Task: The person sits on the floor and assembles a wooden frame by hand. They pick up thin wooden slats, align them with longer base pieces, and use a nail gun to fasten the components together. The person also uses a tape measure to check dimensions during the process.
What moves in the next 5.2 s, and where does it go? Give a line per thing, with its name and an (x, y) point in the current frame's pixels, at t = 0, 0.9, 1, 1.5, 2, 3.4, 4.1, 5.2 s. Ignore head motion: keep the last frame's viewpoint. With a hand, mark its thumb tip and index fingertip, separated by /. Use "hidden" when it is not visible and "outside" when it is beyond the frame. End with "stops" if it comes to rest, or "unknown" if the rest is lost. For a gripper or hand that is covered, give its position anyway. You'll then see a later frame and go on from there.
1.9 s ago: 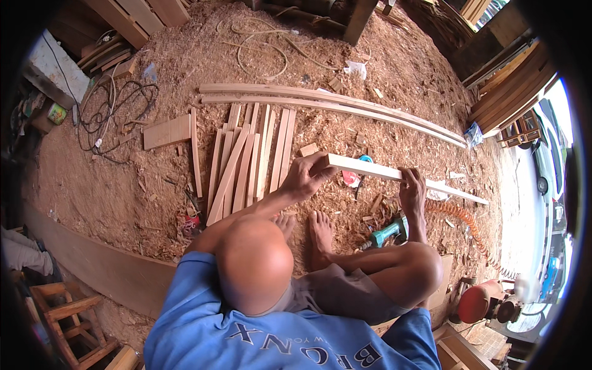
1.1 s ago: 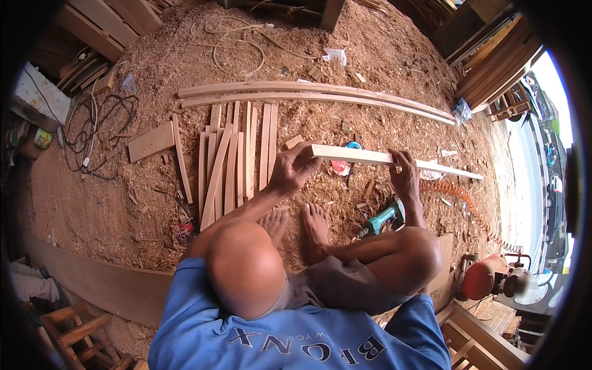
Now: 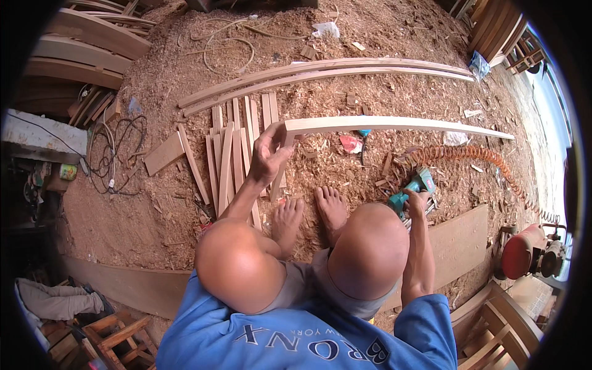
long curved wooden strip: (398, 123) (388, 127) (385, 126) (392, 126) (383, 126) (361, 127) (394, 98) (388, 112)
teal pneumatic nail gun: (413, 191) (459, 190) (449, 167) (338, 83) (301, 86) (335, 66) (414, 227) (436, 204)
short wooden slat: (279, 168) (283, 135) (285, 136) (284, 139) (286, 139) (286, 143) (272, 142) (266, 165)
orange coiled air hose: (476, 153) (459, 154) (487, 209) (447, 166) (434, 157) (439, 157) (472, 155) (474, 155)
left hand: (291, 150)/(292, 123) (303, 135)/(300, 129) (302, 136)/(298, 128) (302, 137)/(300, 127) (305, 139)/(303, 133) (303, 142)/(302, 135) (257, 85)/(271, 86) (287, 114)/(281, 110)
right hand: (402, 188)/(417, 189) (456, 206)/(464, 189) (452, 192)/(464, 170) (364, 97)/(368, 96) (332, 102)/(337, 95) (359, 87)/(364, 78) (404, 234)/(415, 217) (433, 205)/(436, 202)

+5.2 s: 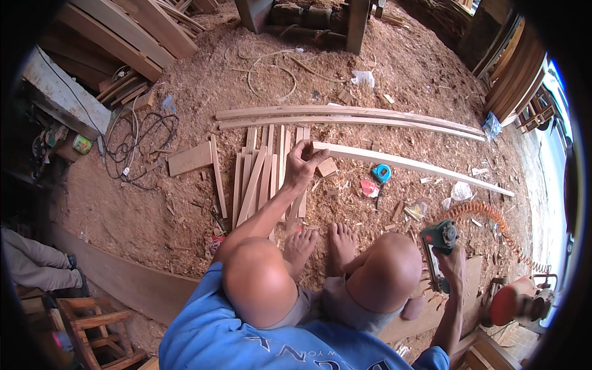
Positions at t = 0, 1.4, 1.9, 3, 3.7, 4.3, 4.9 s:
long curved wooden strip: (412, 165) (404, 181) (390, 173) (416, 137) (388, 139) (421, 179) (546, 142)
teal pneumatic nail gun: (439, 248) (345, 135) (342, 132) (397, 286) stops
short wooden slat: (298, 192) (308, 178) (307, 177) (276, 167) (167, 138) (107, 101) hidden
orange coiled air hose: (476, 208) (439, 208) (439, 206) (472, 210) (487, 214) stops
left hand: (328, 152)/(321, 147) (330, 180)/(320, 179) (329, 178)/(320, 177) (285, 88)/(294, 91) (118, 101)/(131, 81) (45, 127)/(39, 123) (315, 106)/(314, 70)
right hand: (435, 249)/(438, 248) (365, 148)/(367, 143) (363, 143)/(365, 143) (376, 274)/(382, 266) (431, 208)/(420, 194) (430, 188)/(436, 188) unknown

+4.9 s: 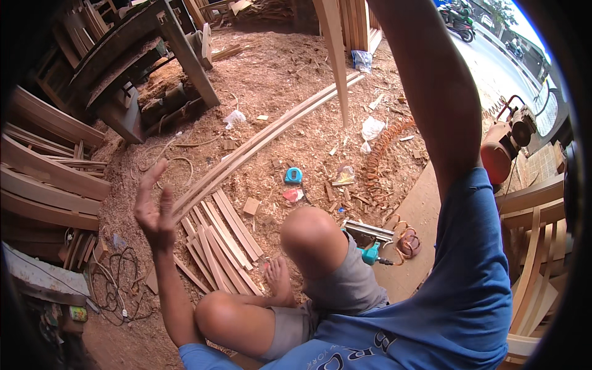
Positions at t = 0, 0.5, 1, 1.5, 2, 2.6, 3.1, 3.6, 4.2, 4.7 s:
long curved wooden strip: (331, 37) (263, 76) (339, 114) (346, 124) (320, 164) (292, 163) (277, 146) (276, 147) (277, 143) (284, 147)
short wooden slat: hidden hidden (415, 33) (410, 52) (377, 66) (361, 85) (346, 83) (327, 91) (345, 89) (352, 85)
short wooden slat: (235, 227) (235, 227) (235, 227) (235, 227) (235, 227) (235, 227) (235, 227) (246, 223) (217, 227) (222, 231)
left hand: (168, 186)/(160, 164) (212, 227)/(198, 216) (219, 264)/(210, 270) (268, 224)/(257, 226) (285, 220)/(275, 226) (263, 202)/(254, 214) (236, 223)/(234, 221) (239, 210)/(228, 211) (214, 224)/(212, 216) (222, 226)/(218, 221)
right hand: outside outside (353, 79)/(350, 84) (337, 126)/(337, 129) (337, 137)/(334, 137) (296, 171)/(279, 149) (261, 159)/(263, 162) (267, 153)/(267, 157) (268, 148)/(269, 151) (272, 154)/(277, 157)

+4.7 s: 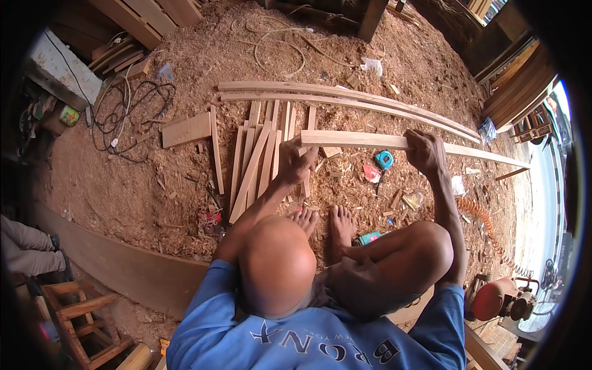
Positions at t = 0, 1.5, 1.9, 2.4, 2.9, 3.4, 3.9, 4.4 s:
long curved wooden strip: (426, 145) (445, 149) (434, 149) (432, 137) (429, 134) (428, 136) (428, 145) (429, 155)
short wooden slat: (512, 174) (527, 182) (524, 177) (519, 176) (515, 173) stops
short wooden slat: (304, 153) (305, 180) (301, 170) (311, 154) (308, 149) (293, 170) (311, 158) (313, 167)
left hand: (318, 151)/(312, 141) (302, 153)/(301, 137) (314, 156)/(312, 146) (319, 155)/(309, 133) (323, 151)/(313, 134) (275, 129)/(288, 125) (319, 162)/(305, 140) (332, 163)/(323, 143)
right hand: (411, 138)/(413, 145) (399, 140)/(399, 147) (405, 142)/(406, 148) (415, 124)/(416, 137) (415, 125)/(411, 132) (416, 124)/(413, 134) (411, 137)/(410, 145) (419, 151)/(416, 150)

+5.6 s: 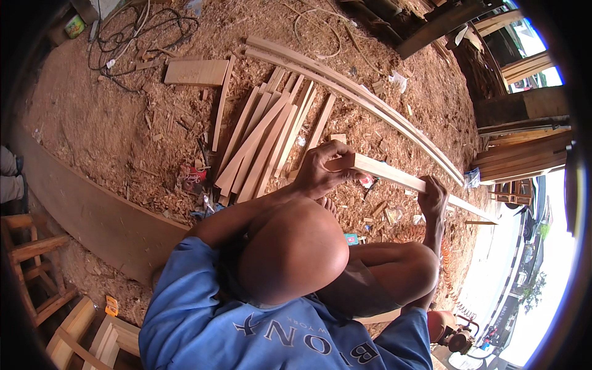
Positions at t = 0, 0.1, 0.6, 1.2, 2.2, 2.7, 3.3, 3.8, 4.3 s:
short wooden slat: (480, 223) (479, 222) (473, 220) (475, 223) (476, 224) (479, 225) (483, 226) (492, 232) (501, 242)
left hand: (362, 178)/(355, 159) (362, 180)/(357, 159) (361, 179)/(356, 156) (361, 176)/(355, 158) (362, 177)/(358, 158) (360, 173)/(355, 157) (356, 168)/(350, 153) (330, 171)/(326, 128) (353, 176)/(351, 143)
right hand: (425, 183)/(422, 180) (426, 183)/(423, 182) (426, 186)/(422, 184) (425, 186)/(422, 182) (426, 185)/(421, 183) (424, 185)/(421, 183) (423, 183)/(419, 183) (420, 175)/(419, 180) (416, 174)/(416, 179)

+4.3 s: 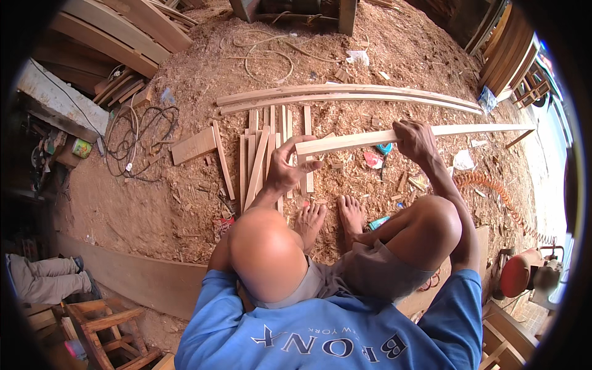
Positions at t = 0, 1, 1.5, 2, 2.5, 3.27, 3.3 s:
long curved wooden strip: (416, 132) (425, 127) (411, 133) (400, 134) (397, 135) (377, 150) (377, 151)
teal pneumatic nail gun: (379, 223) (379, 223) (395, 242) (450, 208) (375, 118) (321, 128) (321, 128)
short wooden slat: (520, 139) (526, 146) (518, 137) (486, 132) hidden hidden hidden
short wooden slat: (302, 171) (306, 174) (304, 173) (299, 159) (306, 159) stops
orange coiled air hose: (481, 181) (481, 181) (481, 181) (483, 196) (440, 190) (403, 190) (402, 190)
left hand: (321, 165)/(312, 140) (308, 149)/(305, 141) (299, 155)/(295, 147) (324, 157)/(322, 144) (329, 158)/(326, 146) (333, 163)/(324, 143) (334, 164)/(325, 143)
right hand: (398, 129)/(400, 134) (438, 214)/(446, 196) (376, 248)/(387, 238) (457, 222)/(457, 218) (412, 139)/(410, 126) (360, 144)/(377, 147) (360, 144)/(376, 148)

